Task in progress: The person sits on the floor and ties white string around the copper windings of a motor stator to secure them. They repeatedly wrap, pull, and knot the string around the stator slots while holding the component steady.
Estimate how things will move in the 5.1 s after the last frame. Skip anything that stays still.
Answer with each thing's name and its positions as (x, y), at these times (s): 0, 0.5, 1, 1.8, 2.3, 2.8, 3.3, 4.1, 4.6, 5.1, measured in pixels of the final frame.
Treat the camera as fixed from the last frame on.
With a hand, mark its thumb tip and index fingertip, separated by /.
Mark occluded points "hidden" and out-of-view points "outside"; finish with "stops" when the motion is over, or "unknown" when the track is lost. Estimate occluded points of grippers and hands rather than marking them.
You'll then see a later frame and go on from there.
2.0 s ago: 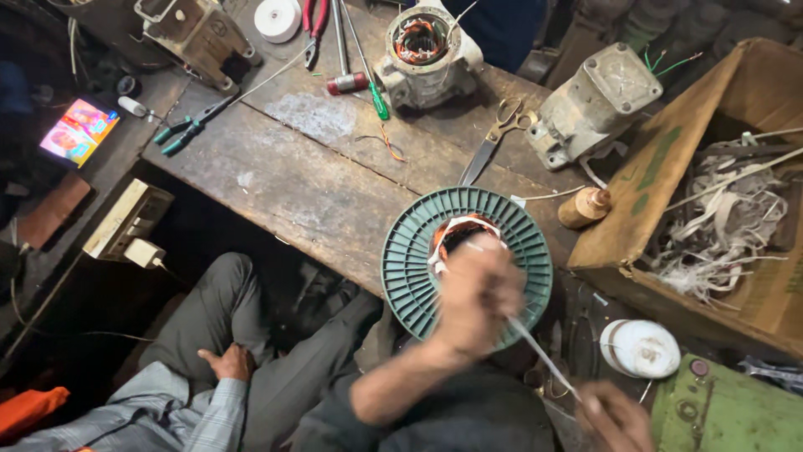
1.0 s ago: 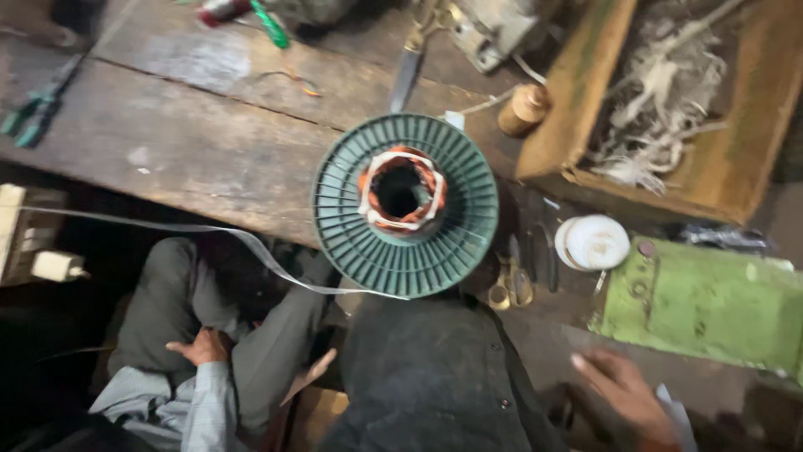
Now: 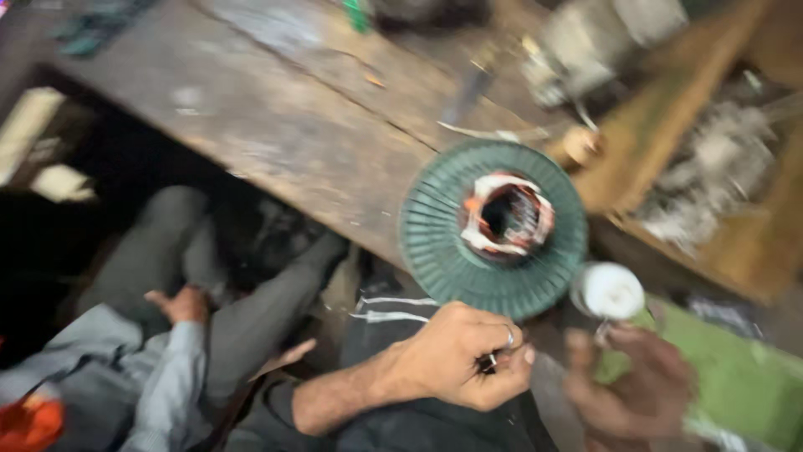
white string: (395, 314) (437, 302) (440, 281) (545, 347) (540, 345) (494, 308) (541, 327) (535, 319) (533, 335) (522, 277)
thin copper wire needle: hidden (545, 402) (584, 369) (563, 282) (575, 267) hidden hidden hidden hidden hidden
left hand: (523, 360)/(491, 365) (525, 418)/(486, 409) (556, 419)/(545, 384) (487, 316)/(496, 305) (486, 319)/(496, 301) (480, 354)/(482, 331) (473, 220)/(472, 239) (443, 243)/(454, 265) (427, 226)/(435, 245) (439, 266)/(437, 256)
right hand: (575, 333)/(628, 328) (660, 321)/(656, 323) (581, 313)/(602, 312) (605, 308)/(605, 287) (559, 275)/(576, 254) (513, 323)/(517, 303) (622, 451)/outside (590, 423)/(583, 420) outside (554, 375)/(559, 368)

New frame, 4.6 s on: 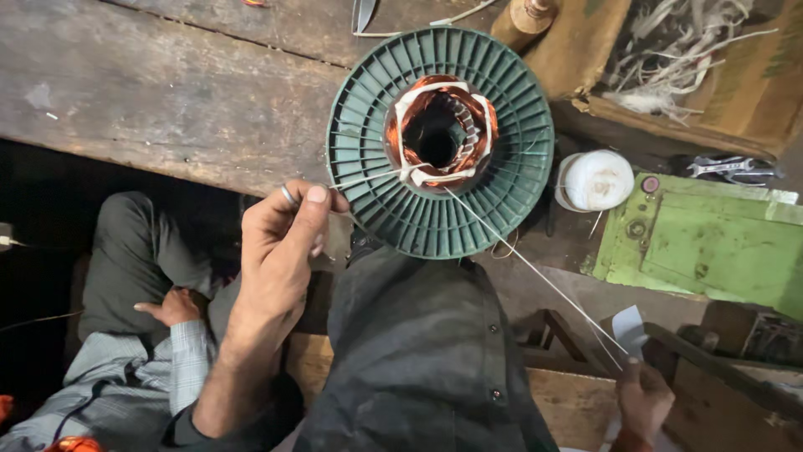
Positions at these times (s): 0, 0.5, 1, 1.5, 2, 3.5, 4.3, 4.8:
white string: (508, 246) (454, 210) (435, 213) (434, 193) (425, 193) (436, 176) (408, 185) (440, 168)
left hand: (321, 192)/(342, 208) (356, 232)/(351, 219) (390, 239)/(397, 233) (425, 206)/(433, 205) (436, 205)/(435, 184) (439, 200)/(451, 196) (390, 225)/(410, 196) (419, 207)/(441, 172)
right hand: (632, 357)/(627, 365) (537, 281)/(542, 272) (454, 251)/(445, 247) (465, 254)/(463, 240) (453, 136)/(429, 128) (437, 218)/(444, 201) (430, 187)/(390, 180) (452, 167)/(445, 157)

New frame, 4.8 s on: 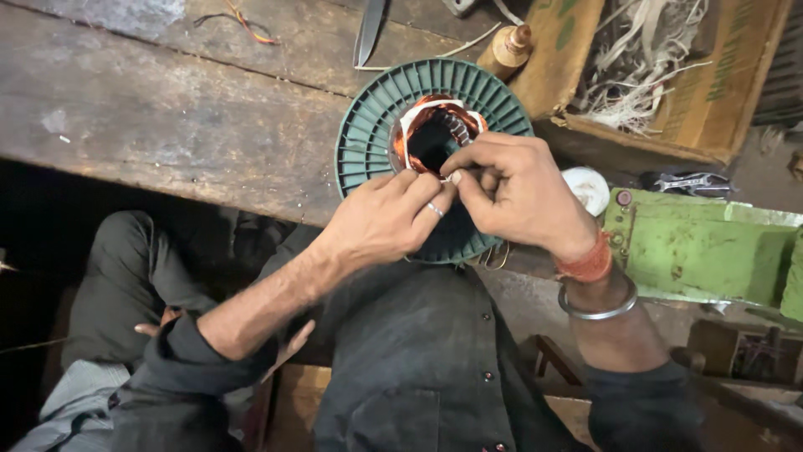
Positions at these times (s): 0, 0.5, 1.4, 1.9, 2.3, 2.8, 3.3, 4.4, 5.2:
white string: (448, 180) (436, 189) (442, 199) (437, 201) (438, 198) (443, 200) (443, 194) stops
left hand: (429, 216)/(448, 183) (431, 201)/(428, 198) (434, 212)/(444, 195) (431, 210)/(437, 198) (431, 208)/(433, 200) (434, 212)/(437, 197) (432, 210)/(441, 197) (429, 205)/(442, 210) (440, 216)/(430, 199)
right hand: (459, 178)/(452, 169) (449, 189)/(440, 186) (467, 222)/(446, 195) (459, 225)/(441, 198) (447, 202)/(443, 180) (451, 203)/(446, 185) (449, 199)/(447, 190) (442, 197)/(445, 193) (449, 202)/(447, 196)

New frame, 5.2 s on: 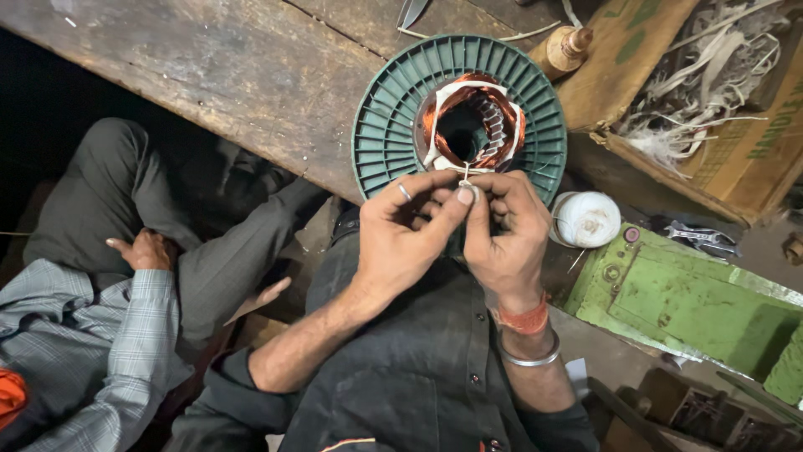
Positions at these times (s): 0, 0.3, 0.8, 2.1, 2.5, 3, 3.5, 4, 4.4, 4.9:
white string: (467, 180) (464, 181) (471, 176) (473, 188) (474, 192) (495, 170) (484, 202) (486, 192) (493, 177) (498, 135)
left hand: (461, 201)/(456, 181) (454, 195)/(452, 189) (463, 193)/(462, 183) (451, 197)/(452, 167) (473, 175)/(482, 143) (477, 165)/(473, 138) (474, 177)/(483, 136) (472, 166)/(487, 142) (481, 160)/(485, 141) (481, 159)/(475, 147)
right hand: (475, 189)/(475, 183) (473, 188)/(475, 184) (476, 190)/(475, 187) (476, 217)/(465, 205) (478, 221)/(466, 203) (508, 162)/(489, 137) (494, 255)/(485, 248) (501, 204)/(504, 187) (485, 179)/(496, 175) (502, 141)/(506, 134)

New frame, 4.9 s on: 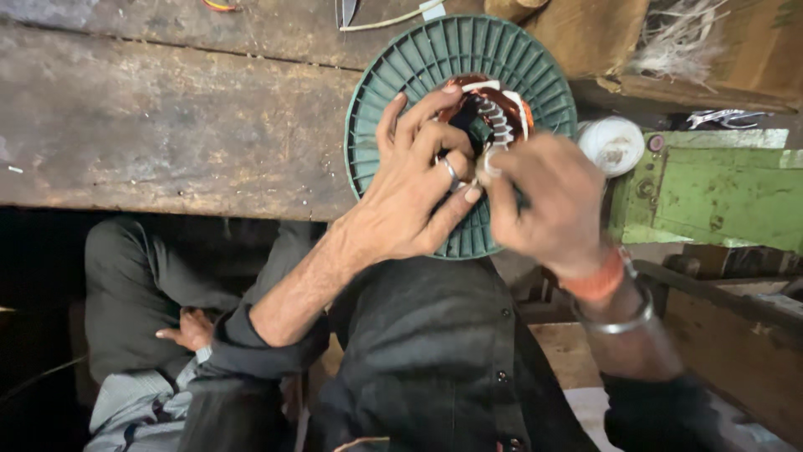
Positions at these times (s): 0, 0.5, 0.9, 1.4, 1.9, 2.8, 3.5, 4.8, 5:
white string: (487, 166) (499, 199) (498, 189) (497, 185) (498, 193) (502, 195) (511, 204) (518, 172) (518, 150)
left hand: (476, 195)/(465, 180) (482, 201)/(469, 177) (469, 188)/(471, 169) (467, 205)/(480, 168) (457, 204)/(476, 179) (451, 205)/(475, 181) (467, 215)/(464, 183) (473, 195)/(465, 167) (473, 195)/(458, 164)
right hand: (493, 168)/(495, 165) (499, 204)/(501, 200) (496, 197)/(509, 175) (494, 189)/(506, 177) (490, 189)/(505, 180) (498, 193)/(507, 190) (496, 195)/(511, 194) (496, 178)/(507, 170) (501, 160)/(509, 155)

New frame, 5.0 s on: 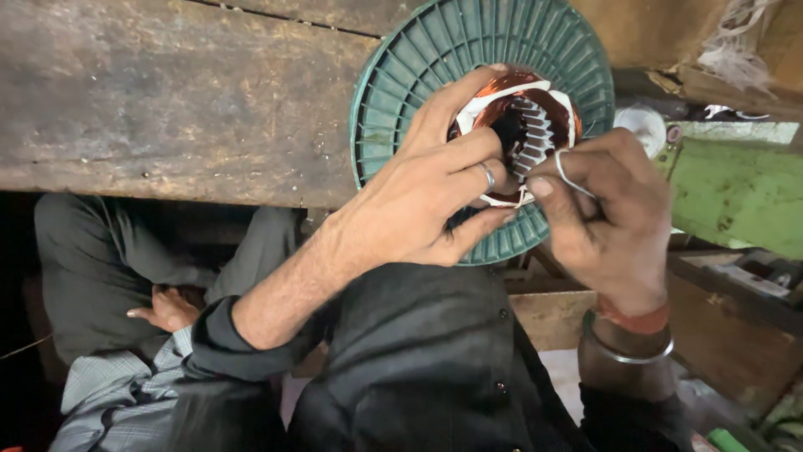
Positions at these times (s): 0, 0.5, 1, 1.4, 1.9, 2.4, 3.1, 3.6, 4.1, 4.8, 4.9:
white string: (558, 172) (575, 191) (546, 210) (558, 208) (559, 212) (558, 215) (559, 215) (589, 222) (566, 221) (558, 212) (543, 169)
left hand: (505, 222)/(493, 188) (508, 233)/(517, 174) (507, 209)/(522, 186) (514, 213)/(515, 194) (485, 195)/(521, 179) (507, 206)/(544, 159) (517, 220)/(511, 186) (502, 215)/(510, 186) (508, 233)/(509, 197) (502, 223)/(485, 199) (506, 223)/(489, 194)
right hand: (537, 181)/(547, 177) (570, 186)/(582, 177) (519, 214)/(542, 212) (528, 213)/(548, 216) (528, 212)/(540, 212) (528, 215)/(536, 215) (531, 216)/(541, 212) (549, 227)/(567, 197) (530, 226)/(548, 207) (529, 202)/(546, 204) (522, 174)/(538, 175)

